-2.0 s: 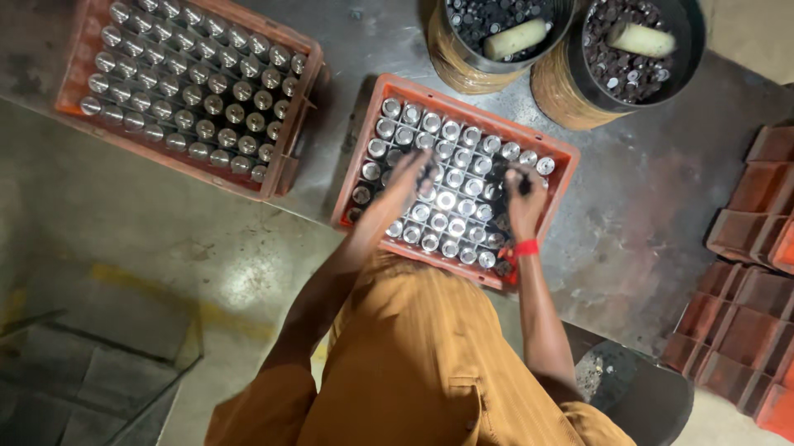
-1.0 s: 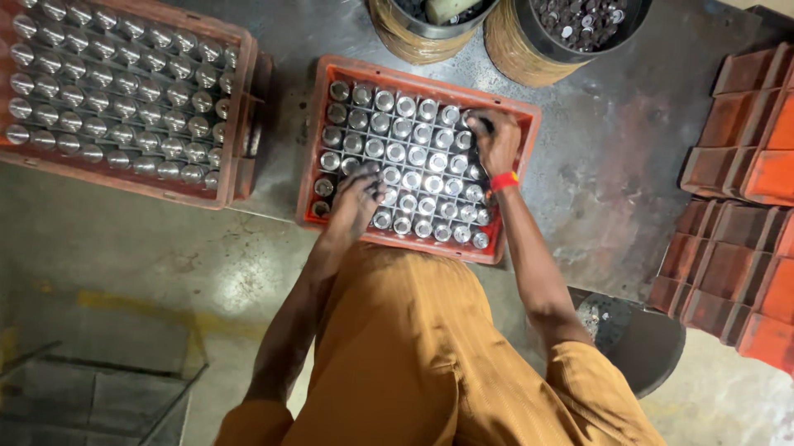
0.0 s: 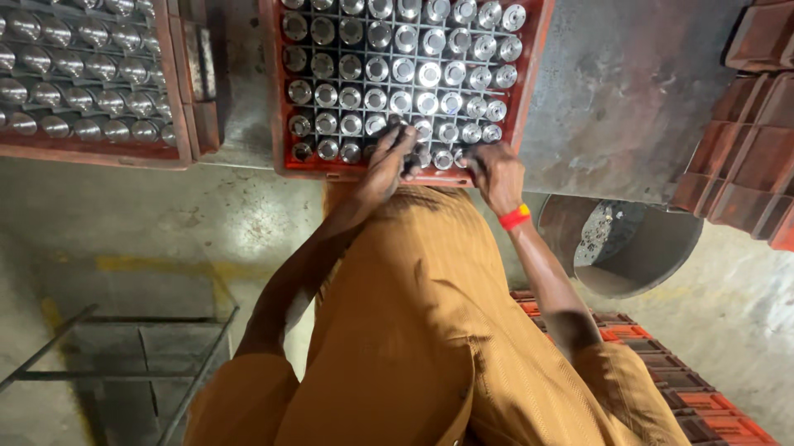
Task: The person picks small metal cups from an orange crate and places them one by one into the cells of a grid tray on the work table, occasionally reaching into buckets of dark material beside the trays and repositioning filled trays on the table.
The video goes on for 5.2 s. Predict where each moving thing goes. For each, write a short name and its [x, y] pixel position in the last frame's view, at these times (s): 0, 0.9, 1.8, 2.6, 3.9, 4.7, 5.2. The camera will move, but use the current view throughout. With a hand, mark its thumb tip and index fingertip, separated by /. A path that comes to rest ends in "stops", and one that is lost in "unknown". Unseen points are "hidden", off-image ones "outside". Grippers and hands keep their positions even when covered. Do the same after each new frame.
left hand: [409, 133]/[417, 136] [388, 128]/[392, 129] [345, 102]/[335, 98] [297, 66]/[347, 2] [317, 61]/[359, 1] [321, 65]/[373, 13] [326, 87]/[373, 20]
right hand: [464, 160]/[472, 154] [467, 126]/[472, 121] outside outside outside outside outside

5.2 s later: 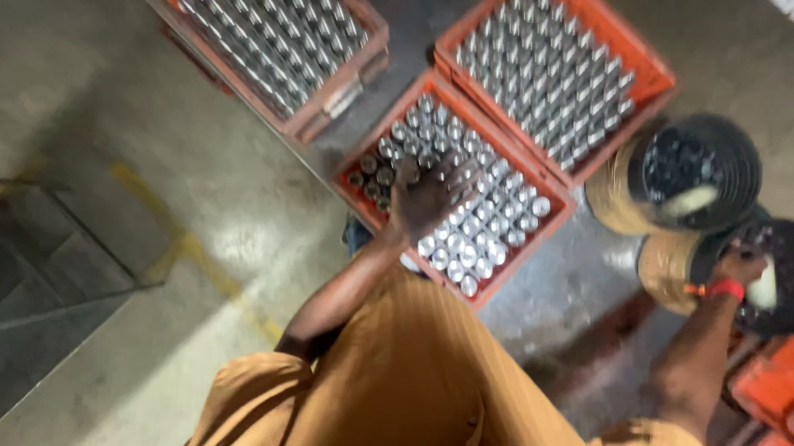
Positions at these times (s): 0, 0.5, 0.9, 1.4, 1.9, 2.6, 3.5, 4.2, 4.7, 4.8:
handful of small dark caps: hidden hidden [434, 271] [394, 272] [396, 282] [389, 296] [356, 313] [358, 246] stops
left hand: [400, 159]/[457, 149] [370, 210]/[392, 212] [416, 251]/[432, 264] [381, 235]/[402, 247] [377, 234]/[398, 245] [390, 270]/[405, 286] [376, 285]/[385, 293] [366, 225]/[371, 240] stops
right hand: [741, 218]/[757, 224] [787, 297]/[753, 294] [467, 260]/[449, 267] [423, 261]/[405, 269] [425, 269]/[407, 276] [414, 284]/[400, 291] [339, 299]/[345, 301] [414, 261]/[414, 261] [431, 268]/[430, 270] [430, 270]/[429, 272]

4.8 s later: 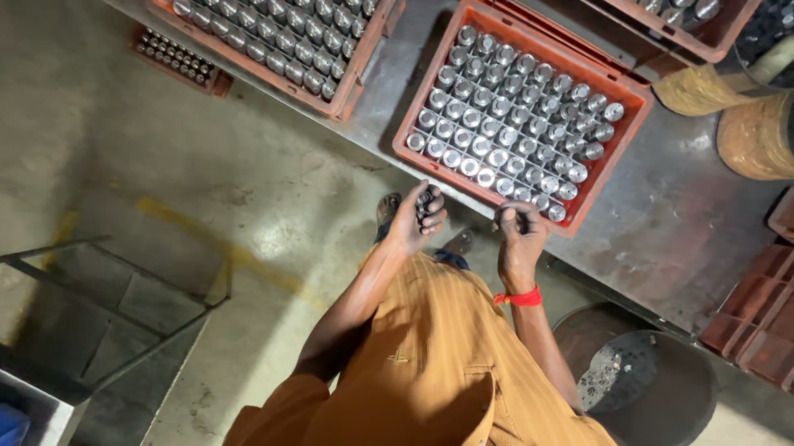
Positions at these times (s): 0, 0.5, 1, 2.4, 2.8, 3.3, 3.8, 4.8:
handful of small dark caps: [426, 206] [426, 206] [427, 208] [445, 206] [439, 209] [441, 209] [440, 205] [452, 240]
left hand: [423, 183]/[431, 197] [424, 182]/[433, 196] [424, 182]/[433, 196] [441, 184]/[453, 195] [436, 187]/[446, 199] [437, 187]/[448, 199] [437, 185]/[446, 198] [472, 219]/[470, 226]
right hand: [506, 209]/[503, 211] [504, 211]/[500, 213] [517, 209]/[523, 202] [552, 150]/[554, 143] [541, 163]/[543, 155] [541, 173]/[542, 167] [538, 180]/[539, 174] [464, 227]/[460, 217]

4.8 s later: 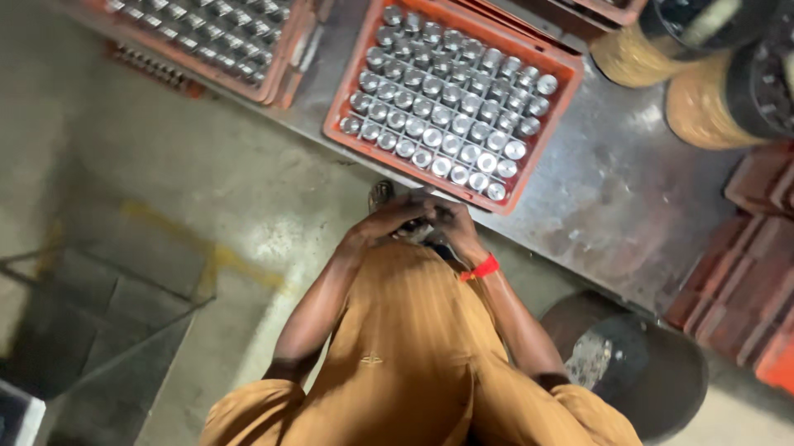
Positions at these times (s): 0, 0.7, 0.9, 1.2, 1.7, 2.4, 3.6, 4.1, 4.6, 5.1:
handful of small dark caps: [413, 227] [406, 189] [425, 191] [468, 206] [441, 200] [452, 196] [430, 182] [450, 178] [425, 183] [450, 183]
left hand: [431, 205]/[432, 212] [411, 159]/[411, 175] [428, 165]/[440, 171] [481, 190]/[483, 184] [446, 173]/[451, 183] [463, 171]/[473, 180] [432, 158]/[440, 167] [456, 169]/[458, 164] [428, 160]/[431, 165] [452, 162]/[453, 154]
right hand: [426, 213]/[422, 204] [516, 175]/[527, 174] [521, 169]/[525, 165] [477, 201]/[475, 191] [492, 207]/[494, 202] [495, 182]/[498, 176] [517, 123]/[522, 121] [460, 170]/[457, 165] [526, 95]/[532, 94] [448, 181]/[447, 158]

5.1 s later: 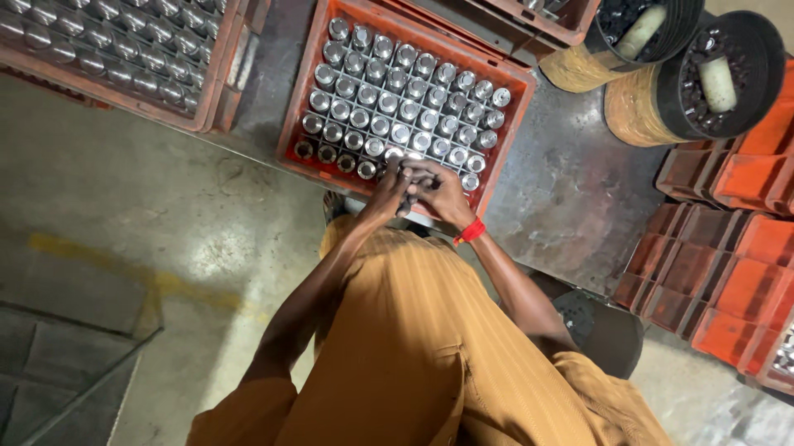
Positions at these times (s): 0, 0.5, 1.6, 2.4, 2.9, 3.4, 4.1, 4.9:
faded orange crate of cone-topped metal cups: [114, 52] [114, 52] [114, 52] [114, 52] [114, 52] outside [183, 18] [219, 21]
handful of small dark caps: [409, 190] [402, 180] [346, 187] [385, 183] [180, 154] hidden hidden hidden
left hand: [409, 169]/[409, 160] [405, 163]/[417, 154] [342, 167]/[347, 166] [385, 161]/[385, 167] [146, 124]/[156, 115] [172, 74]/[182, 84] [212, 113]/[213, 119] [131, 106]/[137, 110]
right hand: [408, 190]/[405, 167] [416, 179]/[414, 168] [485, 84]/[483, 79] [416, 170]/[416, 161] [426, 150]/[426, 144] [219, 78]/[213, 46] [280, 110]/[295, 95] [395, 134]/[391, 127]

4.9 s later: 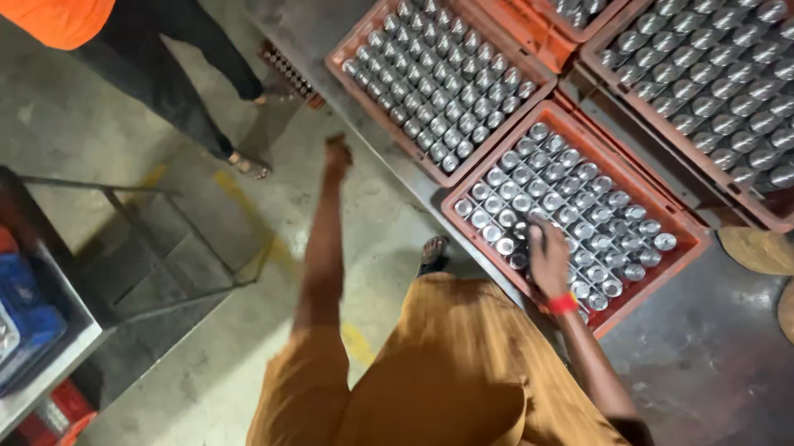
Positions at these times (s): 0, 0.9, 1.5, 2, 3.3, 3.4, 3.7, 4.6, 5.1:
left hand: [343, 118]/[344, 122] [317, 96]/[302, 94] [375, 203]/[379, 203] [395, 227]/[399, 225] [383, 263]/[384, 266] [384, 263]/[385, 266] [386, 258]/[386, 262] [388, 261]/[387, 264] [369, 251]/[371, 251]
right hand: [533, 226]/[532, 218] [545, 264]/[547, 255] [542, 271]/[545, 262] [532, 266]/[533, 258] [524, 263]/[527, 254] [523, 263]/[526, 254] [522, 264]/[525, 255] [517, 252]/[513, 243] [464, 164]/[452, 157]

